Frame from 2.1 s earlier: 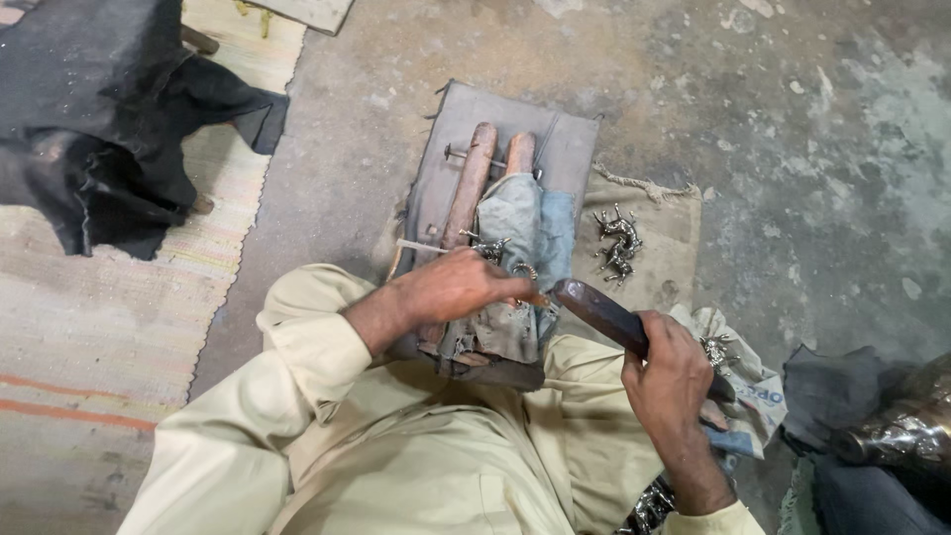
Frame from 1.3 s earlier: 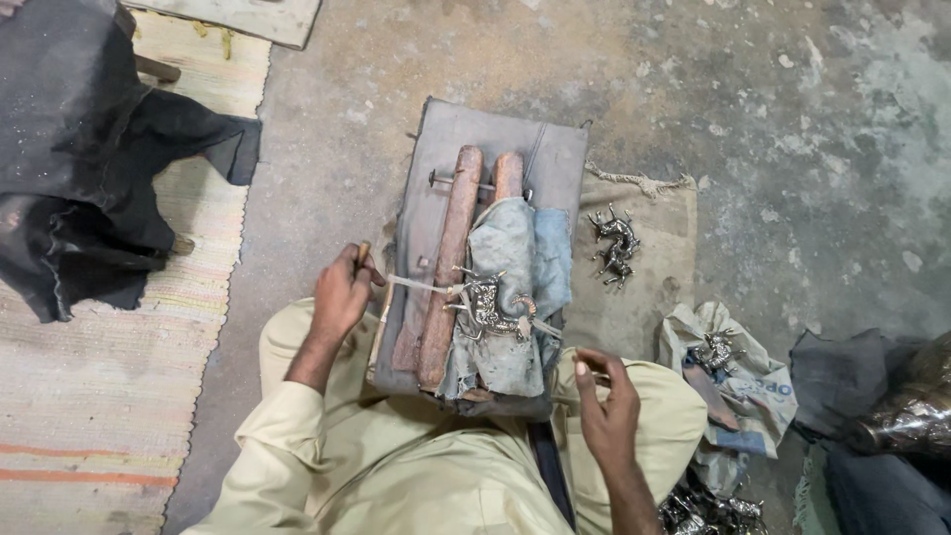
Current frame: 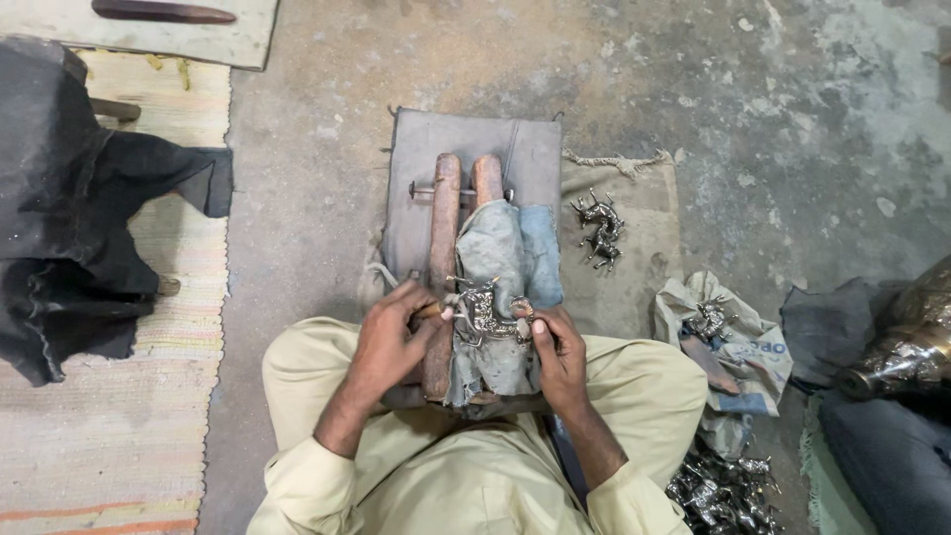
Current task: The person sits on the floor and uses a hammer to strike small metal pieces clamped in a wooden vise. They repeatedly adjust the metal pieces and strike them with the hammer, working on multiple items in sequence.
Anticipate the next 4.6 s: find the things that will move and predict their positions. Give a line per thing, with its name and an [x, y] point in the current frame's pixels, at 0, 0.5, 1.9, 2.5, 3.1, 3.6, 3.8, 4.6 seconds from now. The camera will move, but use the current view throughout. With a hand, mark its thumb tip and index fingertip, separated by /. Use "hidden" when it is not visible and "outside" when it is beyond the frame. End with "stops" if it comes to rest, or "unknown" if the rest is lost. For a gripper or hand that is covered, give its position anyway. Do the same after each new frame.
small wooden-handled chisel: [423, 312] [435, 389] [375, 334] [418, 352] [401, 311] [428, 359] [427, 357] [377, 325]
shiny metal animal figurine: [486, 311] [489, 323] [455, 321] [465, 326] [481, 307] [472, 320] [475, 317] [477, 312]
grey holding strap: [386, 276] [473, 372] [462, 298] [470, 308] [492, 325] [478, 368] [480, 360] [460, 351]
left hand: [444, 317]/[438, 302] [445, 407]/[448, 397] [405, 333]/[394, 322] [423, 363]/[425, 330] [431, 313]/[417, 314] [456, 365]/[446, 358] [461, 363]/[445, 367] [413, 335]/[411, 328]
right hand: [537, 324]/[522, 316] [524, 310]/[513, 295] [441, 366]/[456, 350] [496, 354]/[513, 290] [550, 326]/[552, 335] [498, 366]/[505, 317] [497, 358]/[501, 311] [465, 366]/[491, 311]

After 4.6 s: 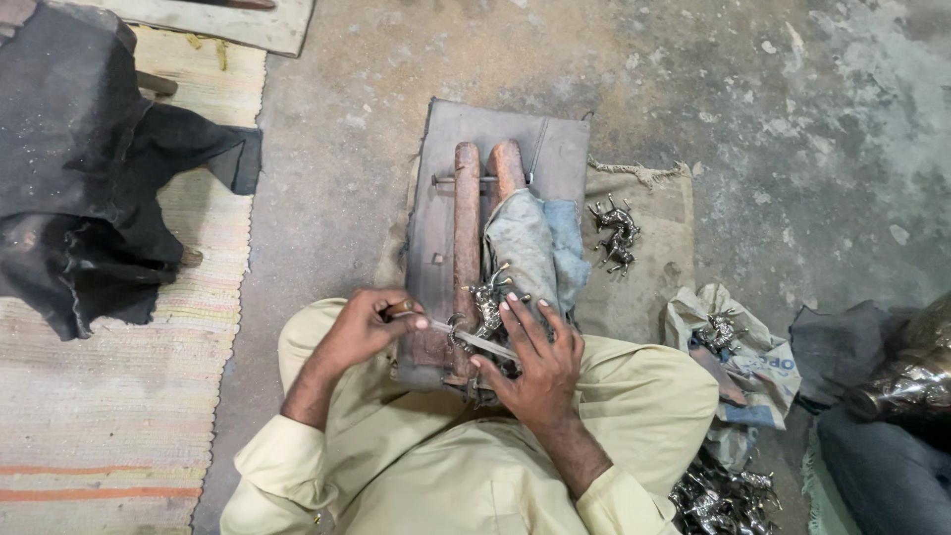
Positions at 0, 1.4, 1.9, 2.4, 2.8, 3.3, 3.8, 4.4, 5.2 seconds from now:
dark wooden mallet stick: hidden hidden hidden hidden hidden hidden [575, 432] [630, 311] [668, 258]
small wooden-handled chisel: [389, 312] hidden hidden hidden hidden [322, 277] [406, 272] [465, 285] [472, 282]
grey holding strap: [473, 339] [454, 339] [454, 337] [448, 320] [451, 329] stops
left hand: [424, 325]/[422, 318] [429, 240]/[424, 250] [426, 255]/[432, 261] [413, 224]/[426, 225] [424, 255]/[425, 248] [329, 276]/[328, 266] [425, 295]/[419, 268] [477, 296]/[462, 269] [482, 299]/[466, 283]
right hand: [475, 357]/[504, 305] [474, 364]/[508, 316] [474, 362]/[507, 314] [470, 352]/[503, 303] [464, 351]/[507, 299] [549, 346]/[561, 323] [540, 412]/[552, 389] [576, 340]/[585, 319] [598, 259]/[587, 226]

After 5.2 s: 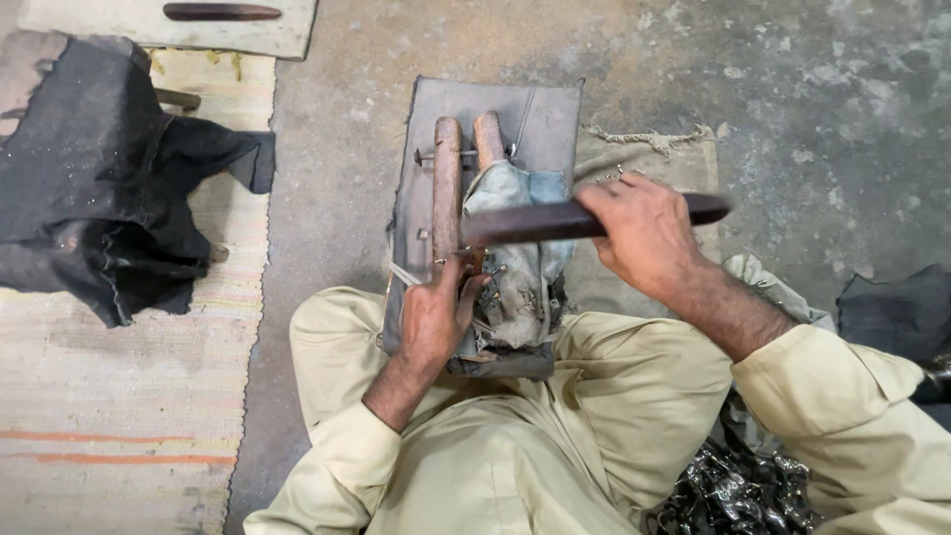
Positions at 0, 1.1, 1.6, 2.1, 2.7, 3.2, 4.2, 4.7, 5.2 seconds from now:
dark wooden mallet stick: [597, 218] [618, 228] [588, 259] [617, 255] [622, 251] [621, 259] [616, 258] [625, 244] [621, 267]
small wooden-handled chisel: [473, 263] [478, 269] [475, 272] [482, 278] [486, 274] [483, 277] [489, 276] [495, 276] [499, 275]
left hand: [483, 279]/[466, 264] [483, 281]/[472, 260] [482, 290]/[482, 263] [485, 289]/[476, 276] [485, 290]/[484, 273] [486, 291]/[479, 272] [489, 290]/[488, 271] stops
right hand: [597, 233]/[582, 199] [620, 246]/[603, 218] [580, 281]/[598, 260] [618, 263]/[600, 231] [616, 261]/[613, 225] [622, 269]/[608, 240] [617, 270]/[617, 239] stops

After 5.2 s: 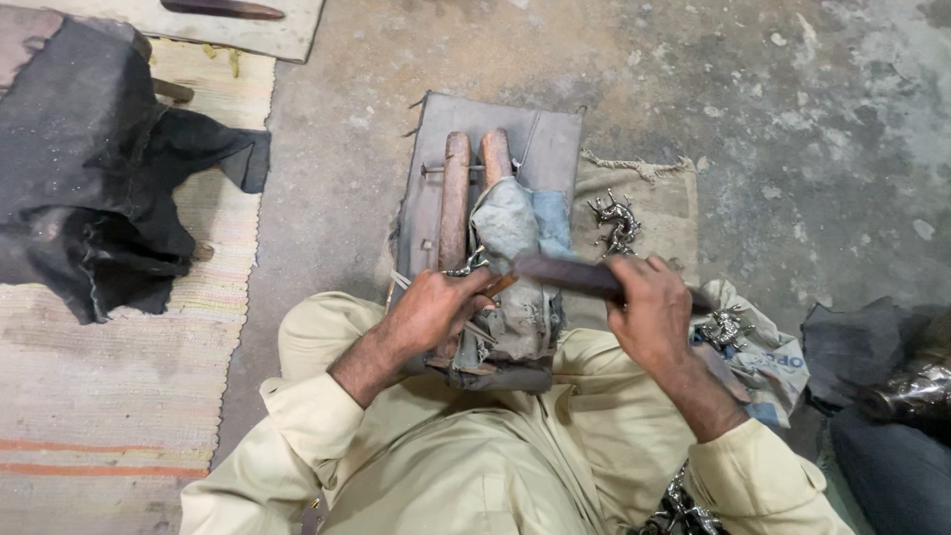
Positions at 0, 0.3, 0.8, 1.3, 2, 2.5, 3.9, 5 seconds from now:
dark wooden mallet stick: [612, 285] [610, 286] [621, 263] [631, 257] [619, 280] [619, 291] [616, 281] [598, 205]
small wooden-handled chisel: [493, 288] [494, 288] [500, 289] [494, 288] [503, 289] [506, 290] [485, 260] [473, 278]
left hand: [482, 303]/[488, 280] [480, 304]/[497, 273] [482, 303]/[500, 281] [491, 306]/[497, 274] [499, 305]/[506, 278] [498, 304]/[511, 277] [492, 278]/[492, 250] [488, 286]/[471, 259]
right hand: [605, 286]/[615, 258] [607, 295]/[614, 268] [610, 293]/[618, 264] [605, 282]/[622, 263] [612, 291]/[626, 271] [618, 302]/[625, 277] [609, 302]/[620, 276] [598, 222]/[564, 194]

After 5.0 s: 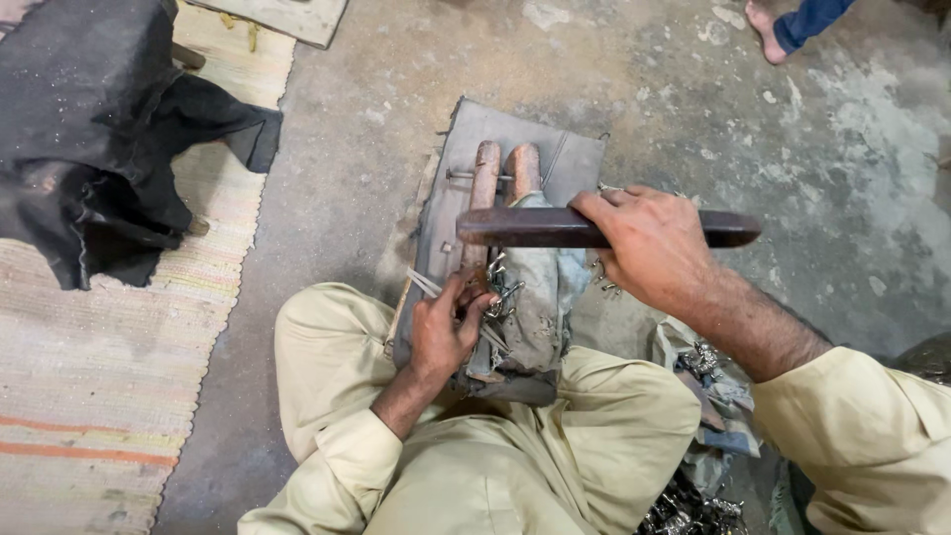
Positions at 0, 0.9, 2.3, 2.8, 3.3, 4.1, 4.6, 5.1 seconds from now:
dark wooden mallet stick: [609, 229] [626, 236] [600, 198] [594, 262] [595, 258] [619, 263] [614, 269] [605, 258]
left hand: [488, 295]/[474, 267] [496, 302]/[482, 273] [496, 299]/[477, 280] [496, 306]/[481, 288] [486, 308]/[472, 291] [486, 306]/[468, 298] [487, 307]/[472, 296] [484, 308]/[475, 290]
right hand: [607, 245]/[578, 215] [612, 253]/[594, 221] [600, 222]/[574, 196] [591, 285]/[593, 253] [593, 274]/[588, 244] [605, 274]/[593, 242] [608, 271]/[599, 247] [610, 282]/[599, 253]

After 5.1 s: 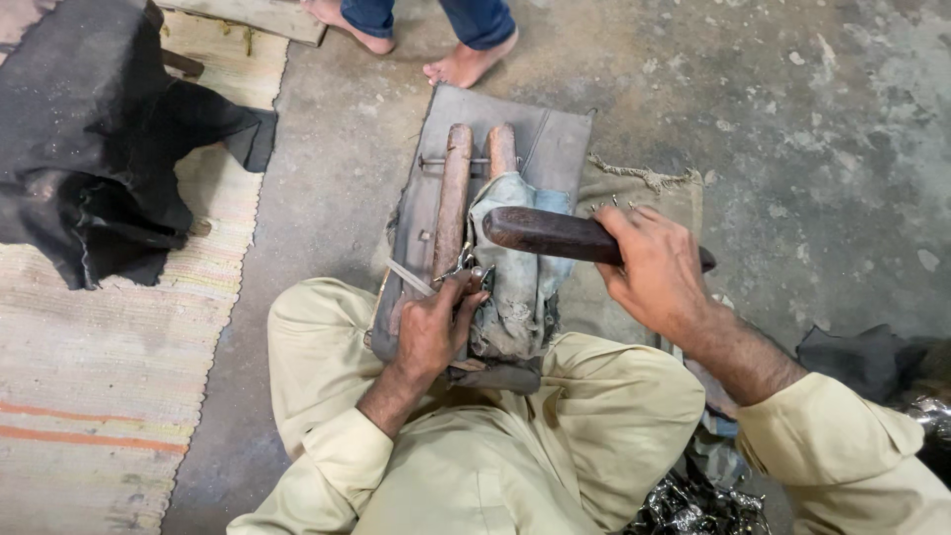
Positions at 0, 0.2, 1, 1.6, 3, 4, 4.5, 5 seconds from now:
dark wooden mallet stick: [597, 241] [612, 248] [623, 257] [563, 333] [552, 311] [596, 360] [584, 356] [579, 374]
small wooden-handled chisel: [468, 284] [466, 284] [405, 270] [449, 264] [441, 273] hidden hidden hidden
left hand: [479, 297]/[468, 278] [473, 297]/[463, 273] [436, 274]/[420, 265] [468, 282]/[456, 262] [449, 285]/[452, 263] outside/[558, 524] [548, 464]/[528, 453] [650, 457]/[718, 441]
right hand: [604, 265]/[591, 235] [607, 262]/[594, 233] [616, 281]/[607, 249] [537, 350]/[542, 337] [535, 340]/[538, 322] [573, 363]/[574, 354] [558, 356]/[558, 358] [560, 361]/[560, 361]

